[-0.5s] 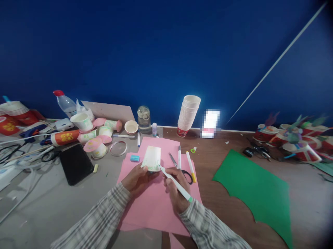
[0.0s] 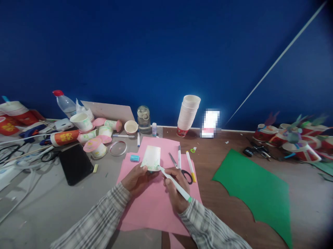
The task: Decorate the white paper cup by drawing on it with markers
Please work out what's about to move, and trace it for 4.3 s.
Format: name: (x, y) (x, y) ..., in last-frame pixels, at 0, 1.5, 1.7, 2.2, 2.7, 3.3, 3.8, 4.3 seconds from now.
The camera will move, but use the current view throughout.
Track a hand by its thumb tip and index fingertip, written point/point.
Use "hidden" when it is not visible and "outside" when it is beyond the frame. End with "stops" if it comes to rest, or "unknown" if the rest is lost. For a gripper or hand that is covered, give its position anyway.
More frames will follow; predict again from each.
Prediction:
right hand: (167, 179)/(165, 173) (167, 181)/(164, 176) (167, 181)/(164, 175) (169, 180)/(166, 173) (170, 174)/(168, 164) (167, 178)/(164, 168) (169, 183)/(162, 174) (167, 181)/(161, 177)

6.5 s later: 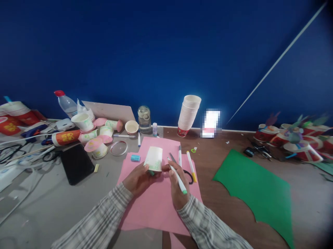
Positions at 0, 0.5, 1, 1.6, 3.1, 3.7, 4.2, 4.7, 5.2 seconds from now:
white marker with green end: (178, 179) (171, 183) (176, 185) (175, 186) (176, 185) (177, 184) stops
right hand: (172, 171)/(169, 163) (164, 179)/(162, 167) (175, 186)/(165, 171) (168, 182)/(163, 177) (170, 180)/(164, 177) (171, 178)/(165, 176) stops

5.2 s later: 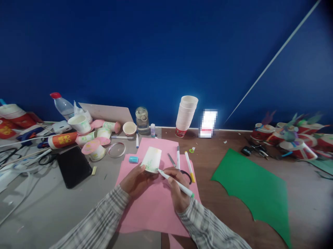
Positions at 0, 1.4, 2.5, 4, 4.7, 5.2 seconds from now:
white paper cup: (152, 160) (152, 160) (158, 166) (154, 161) stops
white marker with green end: (176, 183) (176, 180) (171, 175) (174, 186) (173, 185) (175, 183)
left hand: (145, 165)/(153, 161) (143, 162)/(153, 160) (150, 172)/(158, 167) (147, 168)/(155, 164) stops
right hand: (170, 177)/(164, 175) (169, 173)/(165, 168) (156, 180)/(165, 162) (168, 180)/(162, 177) (167, 180)/(161, 176) (170, 177)/(165, 172)

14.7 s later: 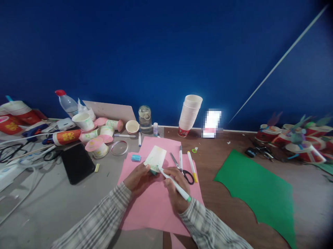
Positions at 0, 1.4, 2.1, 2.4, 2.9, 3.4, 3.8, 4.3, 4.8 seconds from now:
white paper cup: (156, 160) (155, 158) (154, 158) (154, 158) (155, 159) (159, 163) (163, 169) (164, 170) (156, 159)
white marker with green end: (175, 185) (176, 183) (177, 183) (176, 183) (180, 182) (188, 169) (187, 170) (186, 169) (185, 177)
left hand: (149, 166)/(156, 162) (148, 164)/(155, 161) (148, 164)/(155, 160) (147, 164)/(154, 160) (147, 164)/(155, 160) (150, 165)/(161, 163) (152, 167)/(165, 167) (154, 172)/(163, 167) (149, 165)/(156, 160)
right hand: (168, 178)/(164, 173) (170, 177)/(165, 173) (170, 176)/(166, 172) (170, 177)/(165, 172) (176, 176)/(169, 169) (182, 165)/(183, 155) (177, 165)/(179, 156) (178, 164)/(179, 155) (179, 174)/(174, 162)

